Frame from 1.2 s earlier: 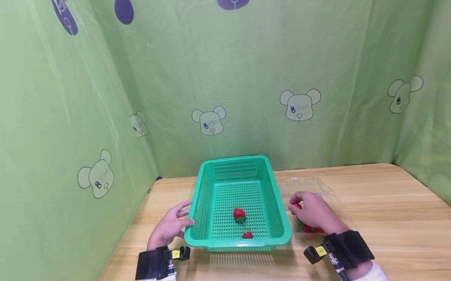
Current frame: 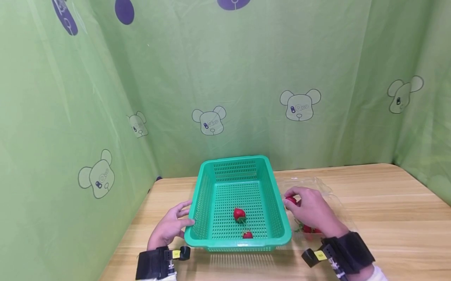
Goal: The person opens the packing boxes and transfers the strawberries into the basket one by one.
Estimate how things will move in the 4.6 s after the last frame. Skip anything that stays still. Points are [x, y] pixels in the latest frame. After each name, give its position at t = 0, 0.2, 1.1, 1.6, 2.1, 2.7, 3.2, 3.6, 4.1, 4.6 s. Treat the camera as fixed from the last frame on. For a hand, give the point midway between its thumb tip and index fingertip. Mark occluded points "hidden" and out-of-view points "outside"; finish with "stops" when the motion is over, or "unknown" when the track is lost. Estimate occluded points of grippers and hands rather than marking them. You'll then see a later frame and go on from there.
red strawberry: [291, 201] [289, 201] [280, 204] [269, 217] [235, 207] stops
right hand: [293, 198] [292, 199] [283, 202] [279, 204] [290, 198] [298, 197] [309, 203] [318, 209] [320, 218] [322, 221]

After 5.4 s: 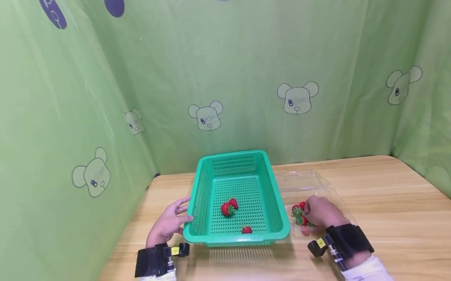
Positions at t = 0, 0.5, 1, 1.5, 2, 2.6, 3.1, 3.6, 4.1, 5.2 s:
small strawberry with long stem: hidden hidden hidden [310, 204] [310, 201] [309, 199] [308, 197] [305, 195] [301, 194] [286, 196]
right hand: [318, 215] [319, 213] [319, 210] [317, 208] [315, 206] [313, 202] [311, 198] [308, 195] [304, 194] [291, 195]

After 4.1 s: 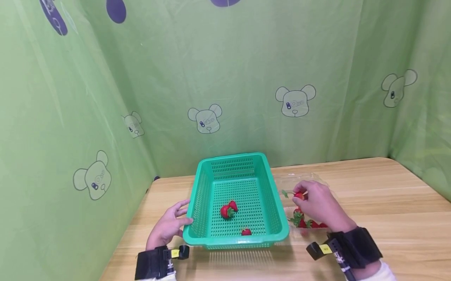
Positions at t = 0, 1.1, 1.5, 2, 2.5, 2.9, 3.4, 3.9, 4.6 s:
small strawberry with long stem: [300, 195] [285, 198] [270, 208] [243, 196] stops
right hand: [303, 195] [290, 197] [282, 198] [288, 194] [300, 192] [310, 212] [315, 225] [309, 224] [306, 220]

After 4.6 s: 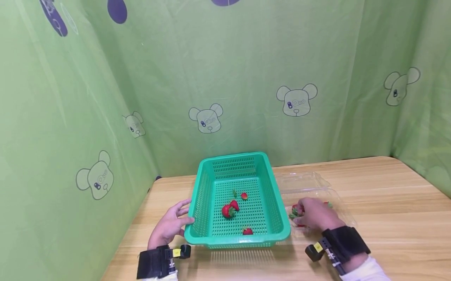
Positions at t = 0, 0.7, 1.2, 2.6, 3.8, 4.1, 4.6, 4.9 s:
small strawberry with long stem: hidden hidden [301, 209] [300, 203] [297, 199] [294, 199] [286, 199] [278, 201]
right hand: [307, 219] [308, 220] [307, 214] [304, 207] [299, 199] [297, 198] [291, 200] [287, 200]

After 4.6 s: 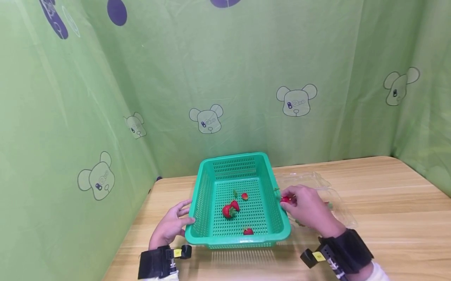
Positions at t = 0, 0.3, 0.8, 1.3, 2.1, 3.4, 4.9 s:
small strawberry with long stem: [286, 199] [278, 201] [235, 221] stops
plump red strawberry: hidden hidden hidden hidden hidden [303, 204] [294, 195]
right hand: [291, 199] [287, 200] [291, 196] [305, 200] [321, 223] [309, 209] [297, 196]

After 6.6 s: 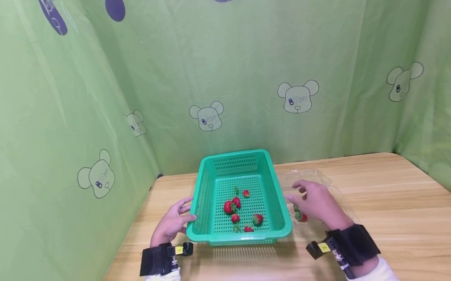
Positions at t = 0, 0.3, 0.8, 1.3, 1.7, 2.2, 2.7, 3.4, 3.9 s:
red strawberry with stem: [331, 220] [331, 220] [331, 220] [326, 222] [316, 220] [312, 215] [311, 206] [311, 201] [309, 199]
right hand: [299, 191] [315, 196] [319, 201] [325, 214] [325, 215] [321, 216] [317, 212] [314, 205] [312, 202]

